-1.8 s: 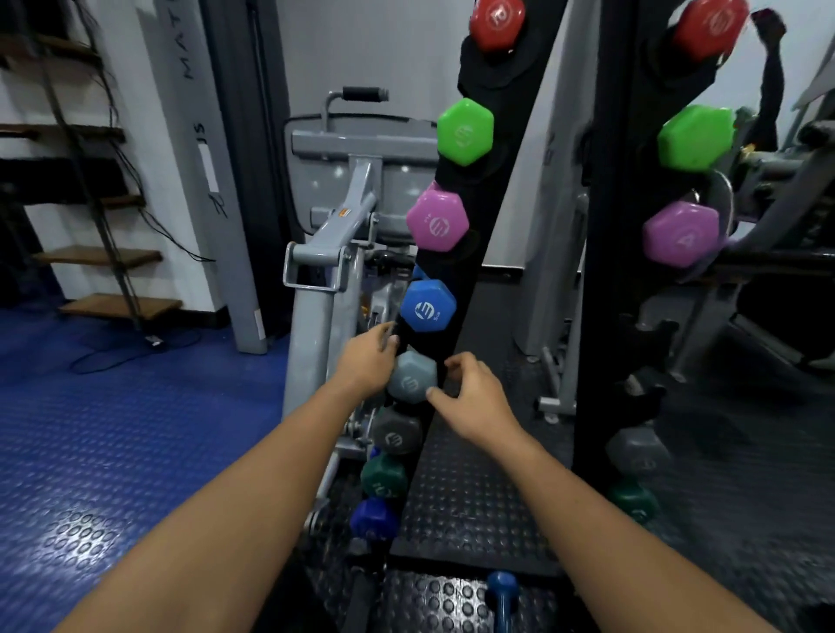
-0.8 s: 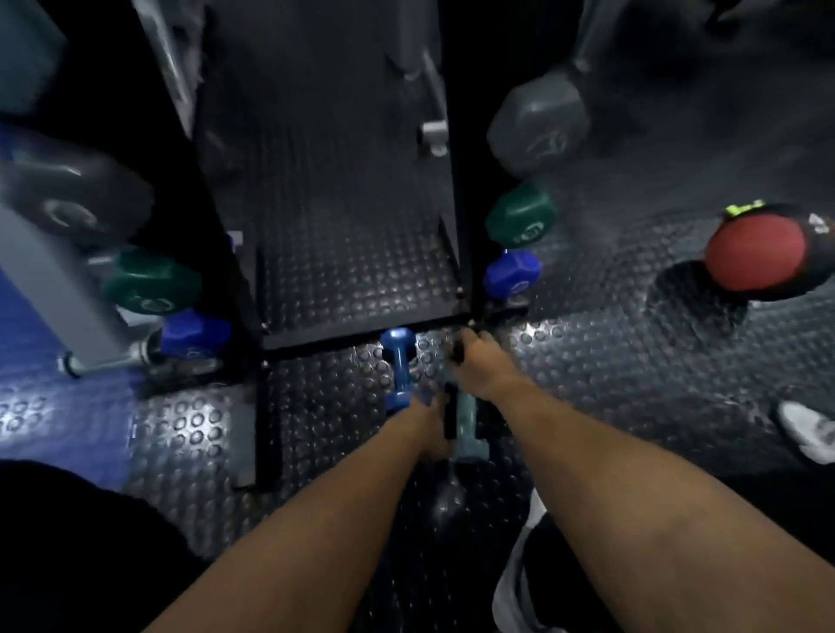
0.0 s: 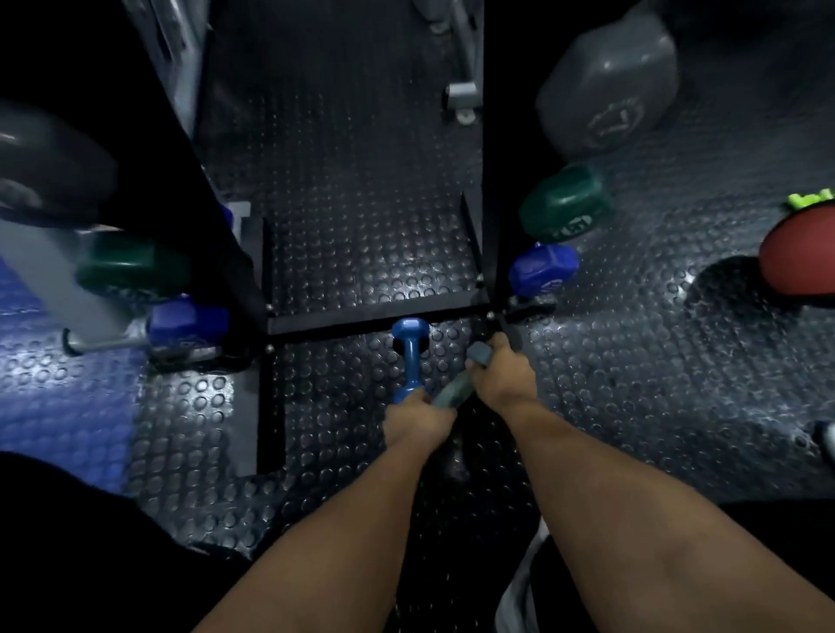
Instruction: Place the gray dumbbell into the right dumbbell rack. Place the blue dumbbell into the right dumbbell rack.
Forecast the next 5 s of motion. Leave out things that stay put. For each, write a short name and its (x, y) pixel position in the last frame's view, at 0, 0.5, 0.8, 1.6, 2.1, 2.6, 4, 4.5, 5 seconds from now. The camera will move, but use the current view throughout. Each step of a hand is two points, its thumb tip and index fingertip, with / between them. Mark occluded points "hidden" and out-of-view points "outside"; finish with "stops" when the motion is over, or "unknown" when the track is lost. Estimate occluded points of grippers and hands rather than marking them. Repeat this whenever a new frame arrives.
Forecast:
light gray dumbbell: (454, 389) (387, 347) (447, 155) hidden outside outside outside stops
left hand: (451, 408)/(436, 409) (365, 361)/(322, 285) (364, 206)/(293, 98) unknown
right hand: (472, 362)/(489, 355) (449, 304)/(479, 304) (582, 89)/(639, 86) unknown

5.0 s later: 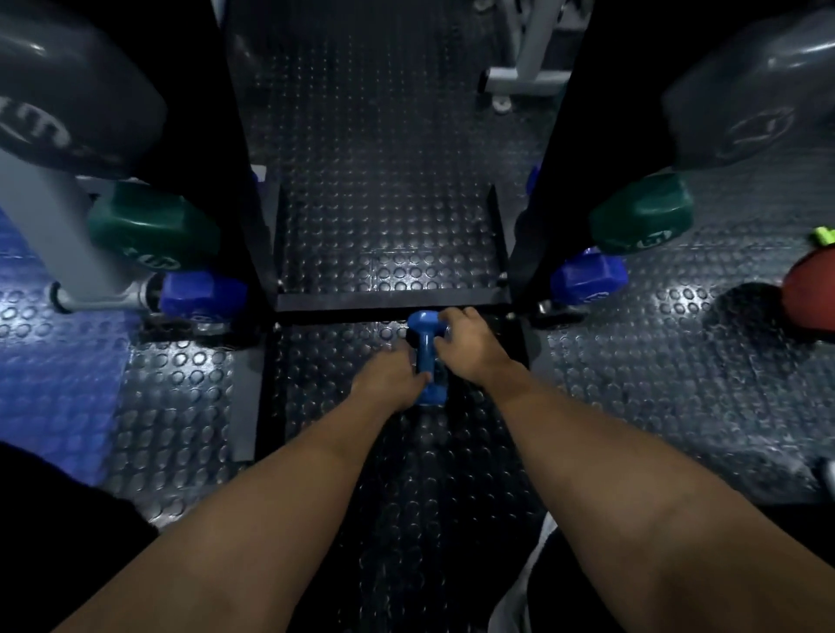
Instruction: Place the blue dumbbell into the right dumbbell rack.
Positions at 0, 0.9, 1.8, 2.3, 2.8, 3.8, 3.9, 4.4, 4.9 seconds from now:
blue dumbbell: (427, 358) (430, 355) (409, 310) (437, 237) (584, 32) hidden hidden hidden hidden
left hand: (430, 375)/(409, 354) (445, 372)/(437, 381) (386, 334)/(347, 269) (366, 257)/(346, 206) (427, 62)/outside unknown
right hand: (441, 340)/(444, 319) (432, 335)/(432, 311) (447, 294)/(459, 291) (493, 215)/(521, 193) (722, 1)/(693, 42) unknown

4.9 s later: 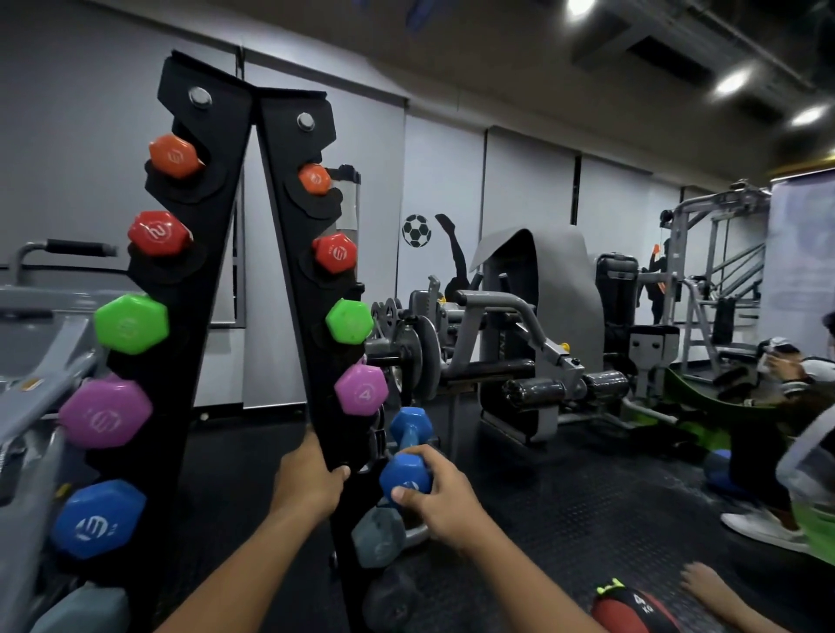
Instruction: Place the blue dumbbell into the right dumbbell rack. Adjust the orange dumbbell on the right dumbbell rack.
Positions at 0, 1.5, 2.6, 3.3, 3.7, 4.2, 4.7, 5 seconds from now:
blue dumbbell: (408, 456) (373, 448) (368, 443) (376, 438) stops
left hand: (347, 469)/(325, 430) (342, 469)/(318, 444) (341, 451)/(313, 426) (286, 496)/(247, 465) (175, 422)/(161, 414) (146, 235)/(117, 209) (192, 186)/(152, 121) (257, 191)/(230, 97)
right hand: (391, 492)/(397, 459) (368, 466)/(369, 436) (362, 473)/(376, 443) (300, 503)/(327, 502) (295, 424)/(302, 428) (241, 271)/(246, 275) (318, 180)/(342, 156) (295, 170)/(305, 161)

